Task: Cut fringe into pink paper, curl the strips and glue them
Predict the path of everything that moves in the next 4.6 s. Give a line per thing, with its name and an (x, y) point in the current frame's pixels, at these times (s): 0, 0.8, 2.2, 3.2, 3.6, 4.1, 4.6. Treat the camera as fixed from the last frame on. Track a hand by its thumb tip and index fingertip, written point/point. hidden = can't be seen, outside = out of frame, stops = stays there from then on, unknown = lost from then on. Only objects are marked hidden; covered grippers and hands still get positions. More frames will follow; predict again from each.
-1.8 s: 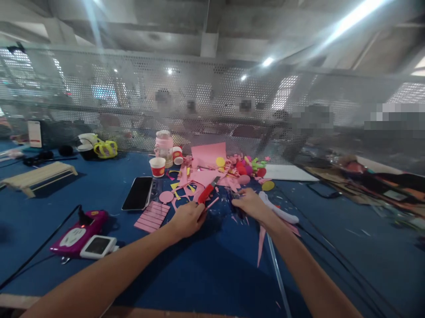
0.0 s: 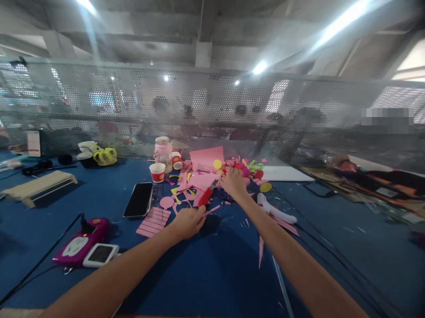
lined pink paper: (153, 222) (153, 222) hidden (177, 196) (213, 207) (217, 220) (212, 216)
plain pink paper piece: (203, 181) (205, 159) (211, 168) stops
thin pink paper strip: (213, 209) (213, 209) (232, 208) (232, 213) (233, 211) stops
left hand: (203, 216)/(203, 214) (207, 218)/(205, 218) (163, 221)/(165, 206) (175, 202)/(182, 192) (207, 217)/(216, 213) (216, 233)/(216, 210) (213, 227)/(211, 207)
right hand: (219, 179)/(226, 171) (208, 159)/(209, 155) (239, 193)/(240, 204) (239, 201)/(240, 205) (241, 202)/(242, 206) (235, 201)/(236, 200) (239, 202)/(239, 202)

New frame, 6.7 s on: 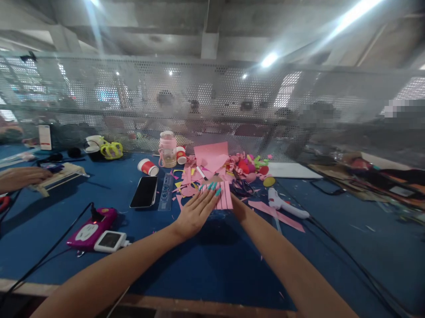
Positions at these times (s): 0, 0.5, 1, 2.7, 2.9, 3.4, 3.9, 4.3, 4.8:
red utility knife: hidden (246, 192) (252, 202) (248, 204) (247, 206) (247, 207) stops
lined pink paper: (220, 195) (217, 198) (211, 206) (211, 216) stops
clear stencil ruler: (166, 192) (166, 192) (166, 192) hidden (178, 183) (223, 218) (226, 221) (226, 218) (226, 216)
left hand: (206, 208)/(220, 196) (207, 211)/(217, 199) (204, 216)/(214, 206) unknown

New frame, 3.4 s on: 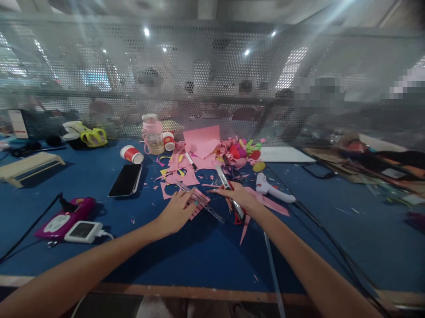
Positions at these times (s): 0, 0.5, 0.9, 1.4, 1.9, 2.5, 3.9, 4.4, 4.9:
red utility knife: (230, 193) (228, 193) (228, 195) (228, 194) (228, 195) (228, 195) hidden (228, 187) (225, 183)
clear stencil ruler: (201, 204) (203, 209) (205, 207) (206, 208) (206, 209) (207, 211) (208, 210) (207, 209) (210, 232)
left hand: (194, 202)/(197, 190) (203, 234)/(208, 205) (201, 231)/(209, 205) (201, 227)/(209, 201) (203, 231)/(210, 203) (202, 232)/(208, 203) (203, 229)/(210, 202) (204, 227)/(211, 202) (199, 231)/(209, 206)

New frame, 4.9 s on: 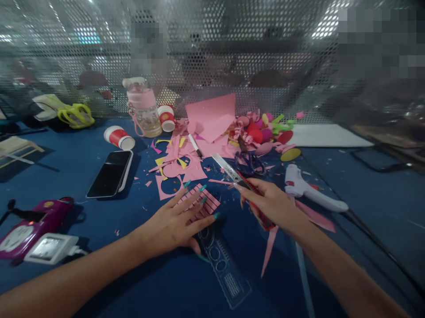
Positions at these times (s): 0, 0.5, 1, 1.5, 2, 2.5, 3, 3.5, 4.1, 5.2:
red utility knife: (242, 184) (242, 183) (250, 184) (250, 183) (250, 184) (251, 186) (251, 186) (230, 189) (235, 188) (219, 141)
clear stencil ruler: (216, 254) (222, 270) (220, 281) (224, 282) (215, 243) (208, 219) (206, 242) (205, 227) (201, 225) (202, 222)
left hand: (201, 251)/(218, 218) (203, 241)/(220, 226) (181, 248)/(205, 214) (183, 241)/(196, 241) (176, 214)/(190, 218) (199, 220)/(211, 201) (206, 264)/(219, 230) (203, 244)/(218, 221) (199, 244)/(214, 214) (202, 259)/(218, 223)
right hand: (236, 186)/(240, 196) (236, 182)/(236, 189) (253, 171)/(240, 185) (253, 171)/(240, 185) (250, 171)/(240, 184) (248, 172)/(241, 187) (248, 175)/(240, 185) (224, 196)/(221, 194) (227, 191)/(227, 197) (188, 140)/(190, 142)

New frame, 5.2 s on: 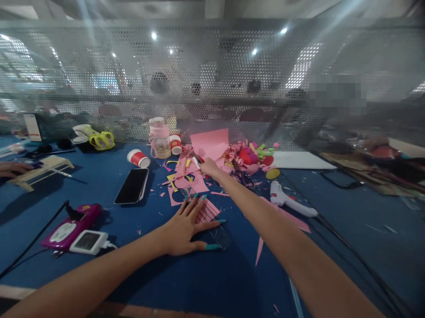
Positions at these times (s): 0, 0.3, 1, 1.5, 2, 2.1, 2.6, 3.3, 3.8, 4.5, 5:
red utility knife: (218, 162) (215, 156) (240, 188) (241, 190) (239, 190) (239, 190) (240, 191) (240, 191) (237, 196) (225, 208) (223, 210)
right hand: (195, 161)/(196, 162) (206, 157)/(208, 160) (237, 191)/(237, 193) (240, 191)/(239, 195) (238, 190)/(238, 195) (238, 190)/(238, 195) (239, 191)/(240, 200) (240, 190)/(241, 199) (236, 197)/(233, 190) (225, 211)/(217, 200) (225, 213)/(217, 201)

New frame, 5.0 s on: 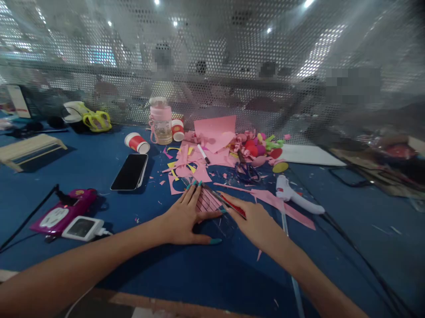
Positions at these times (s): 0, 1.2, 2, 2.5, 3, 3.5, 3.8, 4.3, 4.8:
red utility knife: (228, 203) (233, 202) (241, 207) (249, 217) (259, 225) (272, 229) (267, 211) (234, 199) (233, 202)
right hand: (230, 207)/(221, 193) (229, 205)/(221, 194) (237, 210)/(226, 200) (246, 221)/(234, 206) (257, 229)/(243, 214) (267, 234)/(251, 222) (268, 220)/(256, 204) (232, 203)/(222, 191) (231, 205)/(222, 196)

